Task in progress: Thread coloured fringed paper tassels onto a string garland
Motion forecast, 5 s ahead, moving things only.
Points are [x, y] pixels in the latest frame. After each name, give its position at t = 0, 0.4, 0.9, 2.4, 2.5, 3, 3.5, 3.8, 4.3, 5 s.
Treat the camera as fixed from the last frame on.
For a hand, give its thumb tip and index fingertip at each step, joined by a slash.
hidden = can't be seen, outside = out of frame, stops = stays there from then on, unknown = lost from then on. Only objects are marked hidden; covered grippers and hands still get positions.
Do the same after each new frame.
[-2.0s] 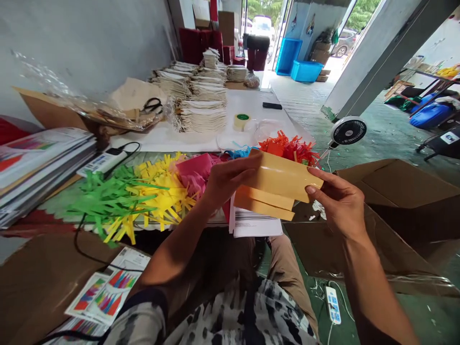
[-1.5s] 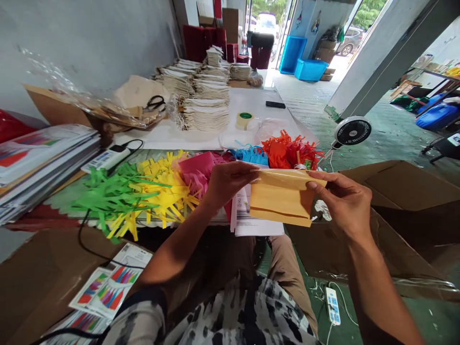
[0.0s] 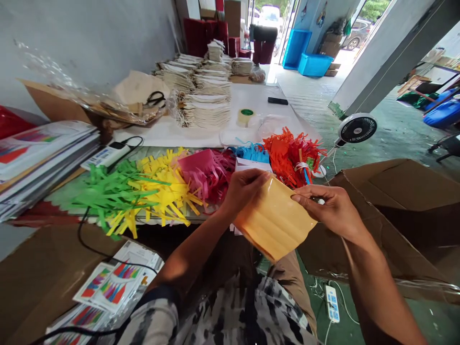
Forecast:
yellow-brown sticker backing sheet: [275, 218] [271, 223] [261, 231] [214, 181] [215, 182] [214, 184] [216, 187] [220, 193] stops
left hand: [274, 175]/[273, 181] [280, 191]/[276, 199] [277, 190]/[274, 199] [218, 152]/[210, 161] [218, 153]/[210, 162] [217, 155]/[209, 164] [219, 158]/[217, 159] [228, 162]/[234, 161] [255, 190]/[253, 179] [255, 176]/[253, 168]
right hand: [292, 198]/[290, 197] [285, 190]/[282, 184] [278, 191]/[274, 187] [256, 165]/[260, 168] [256, 166]/[259, 169] [256, 168]/[256, 169] [257, 167]/[257, 168] [257, 168]/[256, 169] [258, 169]/[258, 165] [285, 192]/[276, 182]

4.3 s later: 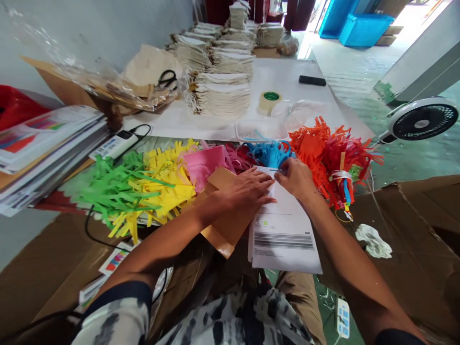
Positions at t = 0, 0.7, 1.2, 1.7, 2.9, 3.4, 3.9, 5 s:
white packet printed with tassel garland: [282, 222] [282, 222] [303, 250] hidden [363, 306] [351, 307] [305, 208] [301, 202]
bundled multicolour tassel garland: [346, 165] [346, 165] [346, 165] [346, 165] [346, 165] [346, 165] [346, 166] [381, 243]
left hand: [274, 202]/[273, 186] [276, 184]/[274, 173] [268, 147]/[267, 146] outside/[414, 341] [314, 256]/[309, 238] [350, 230]/[331, 232] [328, 195]/[317, 192] [317, 231]/[312, 231]
right hand: [279, 173]/[280, 167] [316, 212]/[305, 196] [336, 253]/[334, 233] unknown

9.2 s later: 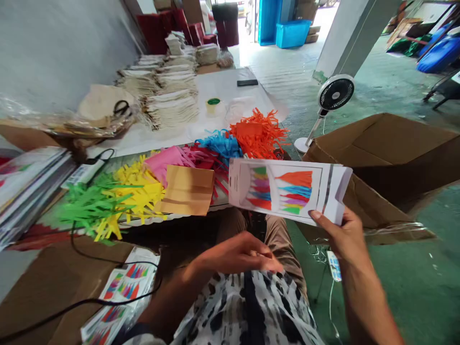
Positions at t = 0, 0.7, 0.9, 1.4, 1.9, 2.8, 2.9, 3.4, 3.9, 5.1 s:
white packet printed with tassel garland: [286, 190] [257, 205] [254, 213] [256, 230] [253, 244] [253, 254] [254, 256] [257, 260] [259, 261] [259, 264]
left hand: [283, 271]/[290, 275] [253, 224]/[246, 210] [255, 233]/[247, 221] [254, 245]/[248, 235] [248, 241]/[241, 228] [232, 239]/[230, 224] [231, 236]/[231, 226] [239, 219]/[234, 210] [248, 232]/[244, 229] [246, 235]/[243, 232]
right hand: [309, 212]/[313, 203] [265, 237]/[267, 223] [263, 242]/[264, 227] [261, 249]/[263, 231] [265, 241]/[267, 220] [269, 247]/[282, 224] [271, 248]/[281, 225] [287, 230]/[289, 219] [286, 229]/[286, 228] [291, 238]/[286, 235]

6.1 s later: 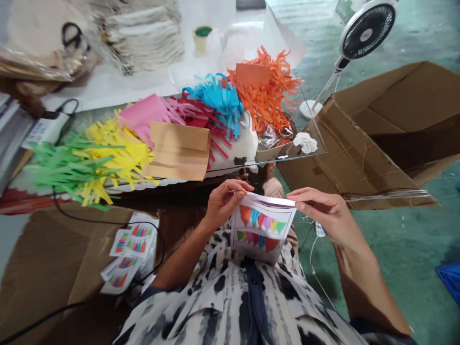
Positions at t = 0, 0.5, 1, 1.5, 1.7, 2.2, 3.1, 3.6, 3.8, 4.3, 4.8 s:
white packet printed with tassel garland: [261, 226] [261, 226] [257, 222] [254, 220] [253, 219] [255, 221] [264, 220] [262, 223] [261, 228] [262, 232] [262, 233]
left hand: [247, 197]/[246, 194] [262, 204]/[269, 198] [271, 193]/[280, 195] [263, 195]/[275, 185] [263, 198]/[270, 195] [268, 191]/[279, 186] [261, 198]/[277, 180] [262, 197]/[270, 190] [262, 203]/[271, 198] [259, 219]/[271, 213] [259, 230]/[264, 216]
right hand: [296, 204]/[291, 203] [294, 209]/[285, 196] [277, 206]/[284, 189] [277, 205]/[281, 187] [275, 204]/[280, 184] [279, 205]/[281, 192] [289, 202]/[290, 190] [285, 205]/[283, 193] [286, 210]/[283, 200] [291, 223]/[287, 213] [292, 231]/[288, 221]

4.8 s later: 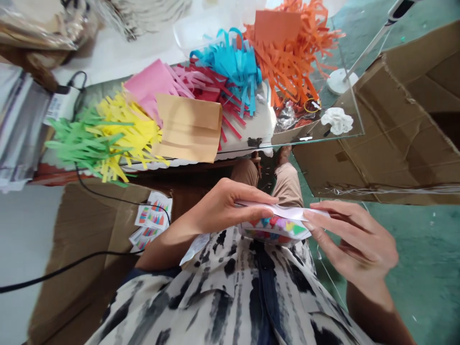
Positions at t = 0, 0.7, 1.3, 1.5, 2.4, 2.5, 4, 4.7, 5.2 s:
white packet printed with tassel garland: [278, 223] [275, 231] [279, 232] [288, 233] [283, 223] [280, 222] [277, 214] stops
left hand: [275, 221]/[281, 205] [270, 237]/[272, 215] [276, 235]/[287, 221] [275, 223]/[275, 222] [292, 202]/[288, 208] [289, 201]/[290, 206] [273, 194]/[274, 196] [272, 195]/[279, 194] [277, 209]/[286, 191]
right hand: [312, 224]/[312, 214] [306, 243]/[294, 229] [303, 243]/[288, 225] [300, 234]/[285, 216] [308, 213]/[297, 197] [310, 214]/[295, 200] [313, 210]/[296, 197] [313, 218]/[299, 196] [311, 208]/[300, 187]

